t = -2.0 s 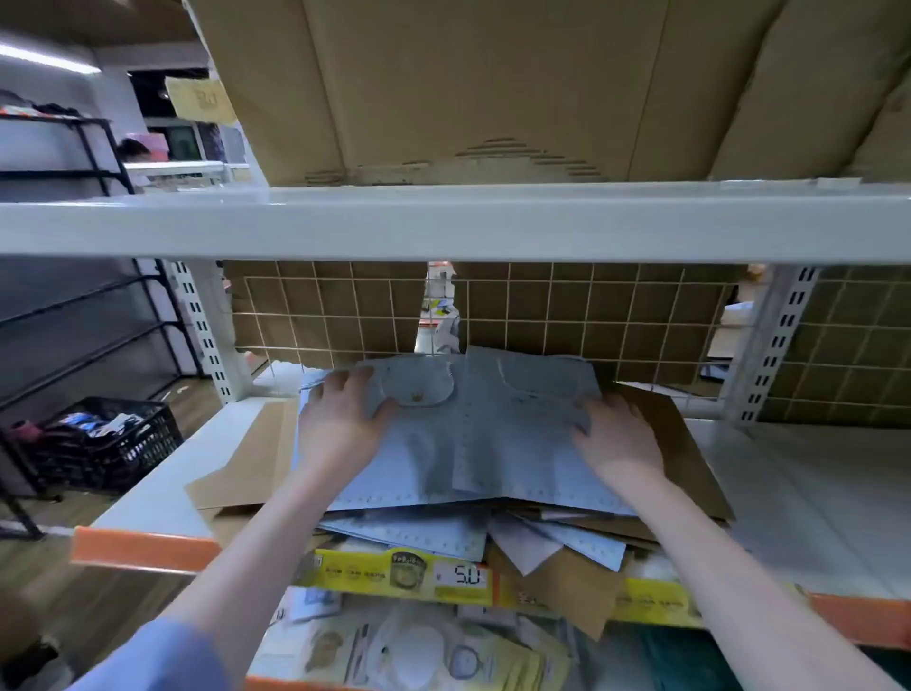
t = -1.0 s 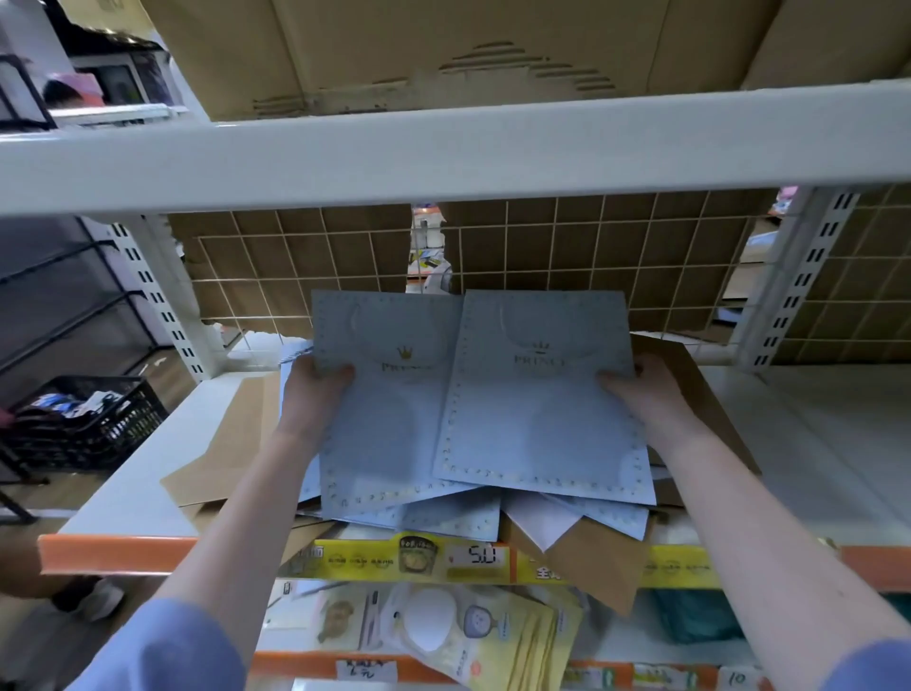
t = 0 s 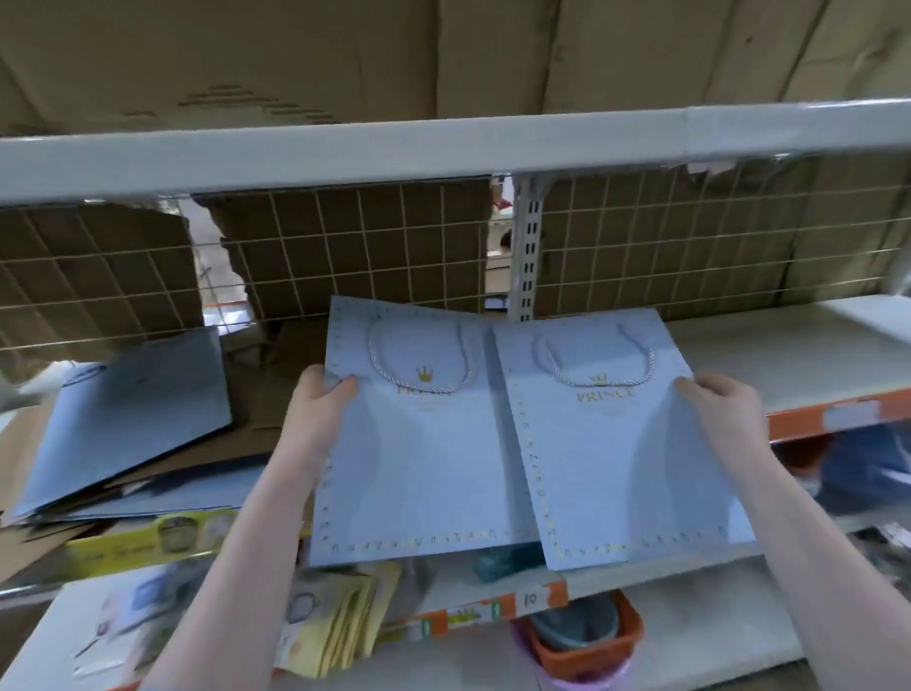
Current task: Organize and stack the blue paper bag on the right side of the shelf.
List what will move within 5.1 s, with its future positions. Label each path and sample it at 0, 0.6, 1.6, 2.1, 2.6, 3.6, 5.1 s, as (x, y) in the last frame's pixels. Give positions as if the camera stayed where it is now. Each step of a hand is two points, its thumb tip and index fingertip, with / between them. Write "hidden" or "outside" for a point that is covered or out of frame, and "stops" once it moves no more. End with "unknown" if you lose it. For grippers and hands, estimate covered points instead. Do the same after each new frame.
blue paper bag with rope handle: (420, 435) (674, 402) outside (906, 340) (907, 338) outside hidden
blue paper bag with rope handle: (615, 435) (865, 426) outside outside outside hidden hidden
left hand: (359, 377)/(355, 378) (618, 354)/(614, 349) (875, 313)/(870, 312) (874, 310)/(856, 310) (871, 311)/(870, 310) (872, 320)/(852, 324) (588, 459)/(539, 445)
right hand: (680, 380)/(676, 392) outside outside outside outside outside (690, 395)/(670, 379)

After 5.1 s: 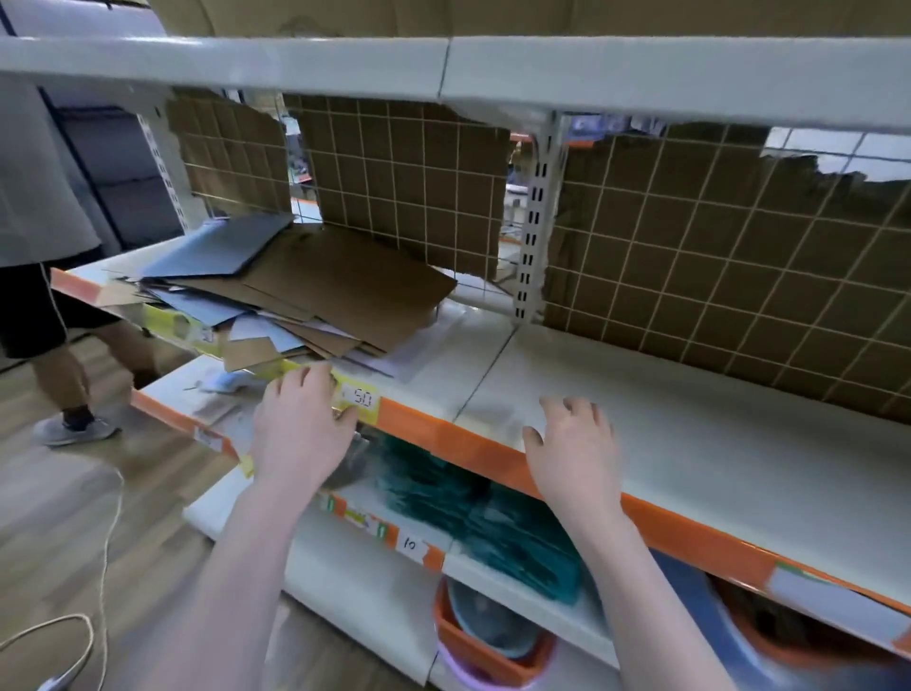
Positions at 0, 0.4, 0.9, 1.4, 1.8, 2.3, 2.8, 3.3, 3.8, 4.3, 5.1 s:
blue paper bag with crown logo: (221, 245) (221, 245) (221, 245) (221, 245) (222, 254) (229, 258) (222, 246) (264, 271) (281, 276) (286, 277) (320, 300)
brown paper bag: (356, 282) (356, 282) (356, 282) (356, 282) (356, 282) (356, 282) (356, 282) (350, 296) (355, 291) (359, 280) (384, 331)
left hand: (355, 399)/(324, 365) (273, 308)/(255, 296) (232, 255)/(227, 245) (238, 261)/(247, 247) (226, 256)/(227, 247) (225, 261)/(180, 241) (192, 242)/(186, 230) (230, 262)/(227, 243) (242, 257)/(243, 243) (242, 258)/(240, 243) (279, 269)/(281, 252)
right hand: (533, 415)/(543, 395) (409, 321)/(425, 306) (311, 284)/(337, 275) (310, 284)/(333, 279) (334, 279)/(359, 275) (343, 292)/(386, 293) (338, 295)/(380, 295) (341, 293)/(410, 337) (390, 300)/(409, 312) (420, 296)/(430, 300) (478, 364)/(513, 371)

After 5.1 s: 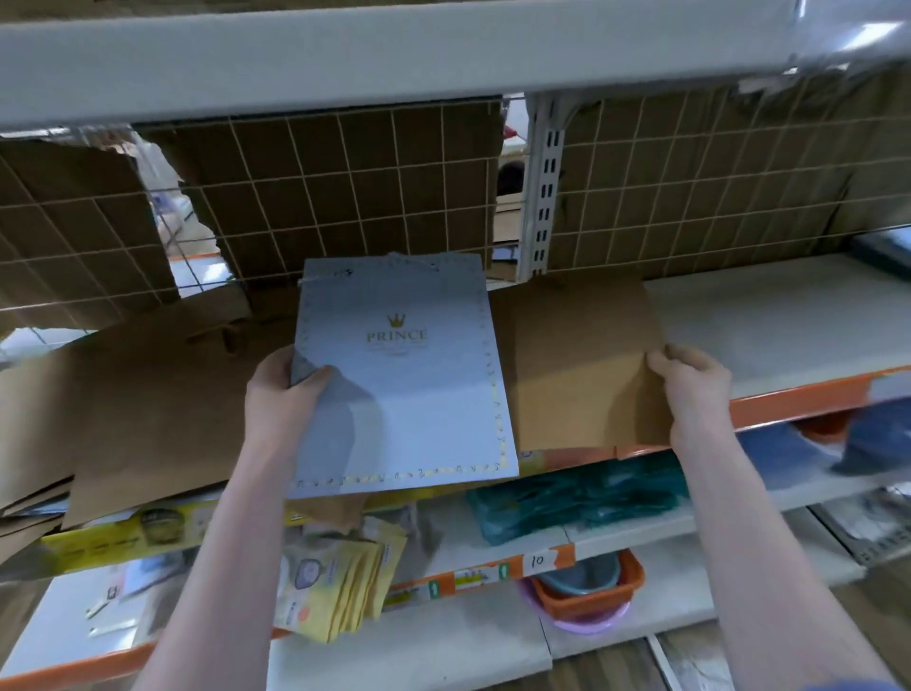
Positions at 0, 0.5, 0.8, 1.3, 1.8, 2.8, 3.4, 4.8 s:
blue paper bag with crown logo: (401, 373) (704, 360) (771, 346) (784, 308) (853, 312) (834, 294) outside outside
brown paper bag: (572, 365) (900, 340) outside outside outside outside stops
left hand: (330, 361)/(312, 339) (664, 352)/(618, 339) (728, 340)/(707, 325) (752, 300)/(723, 298) (831, 311)/(813, 298) (806, 290)/(780, 280) outside outside
right hand: (653, 350)/(666, 341) outside outside outside outside/(896, 294) outside/(905, 271) outside outside

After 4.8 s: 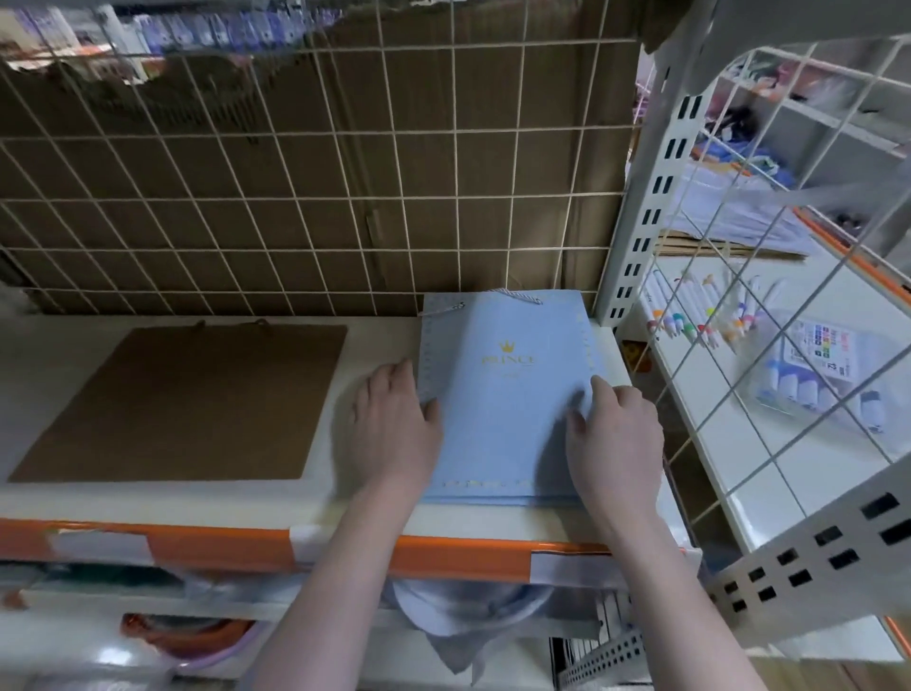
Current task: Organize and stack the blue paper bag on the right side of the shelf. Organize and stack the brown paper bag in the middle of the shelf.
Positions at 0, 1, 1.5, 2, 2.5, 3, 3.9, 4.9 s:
left hand: (427, 391)/(404, 353) outside outside outside outside outside outside outside
right hand: (581, 417)/(598, 391) outside outside outside outside outside outside outside

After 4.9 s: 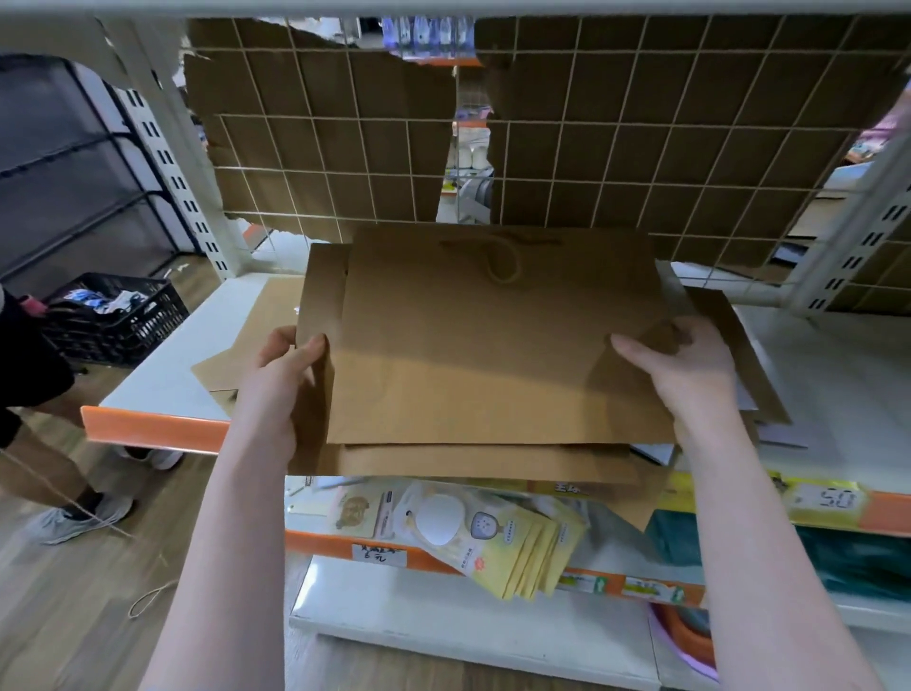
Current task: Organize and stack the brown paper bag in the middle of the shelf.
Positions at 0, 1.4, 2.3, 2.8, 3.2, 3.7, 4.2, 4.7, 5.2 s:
brown paper bag with twine handle: (501, 338) outside outside outside outside outside outside outside outside
brown paper bag: (322, 356) outside outside outside outside outside hidden hidden hidden
left hand: (325, 339)/(323, 338) outside outside outside outside outside outside outside outside
right hand: (613, 330)/(664, 312) outside outside outside outside outside outside outside outside

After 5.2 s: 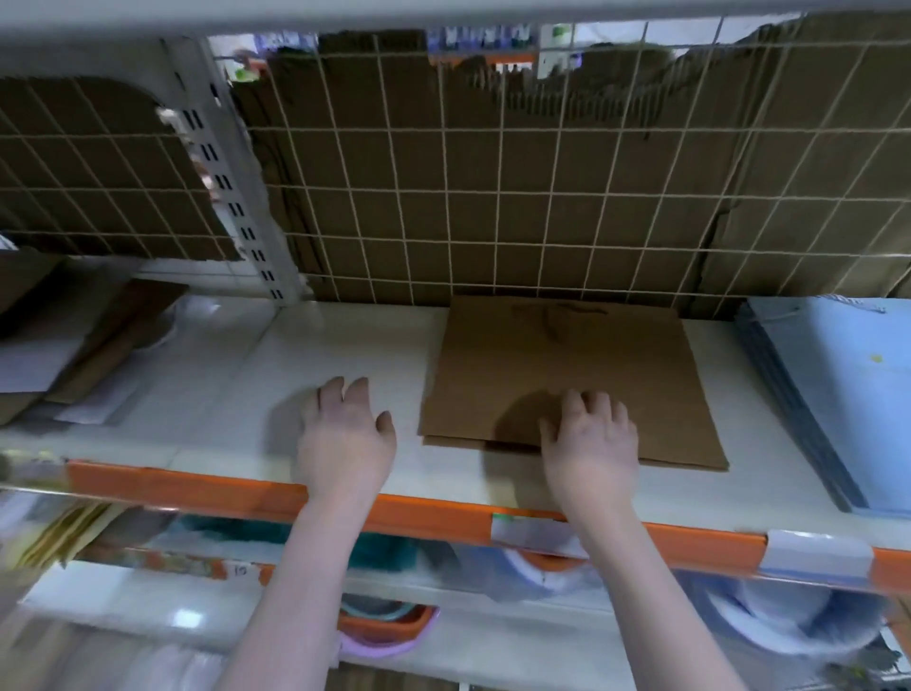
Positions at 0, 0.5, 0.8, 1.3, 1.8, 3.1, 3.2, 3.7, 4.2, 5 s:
brown paper bag without handle: hidden outside outside outside outside outside outside outside outside (290, 489)
translucent white bag: hidden outside outside outside outside outside outside outside outside (151, 373)
left hand: (379, 407)/(359, 375) outside outside outside outside outside outside outside outside (162, 350)/(167, 308)
right hand: (552, 417)/(570, 398) (180, 450)/(210, 419) (19, 402)/(62, 375) outside outside/(13, 294) outside/(15, 276) outside/(11, 278) outside (13, 417)/(82, 392) (427, 515)/(474, 494)

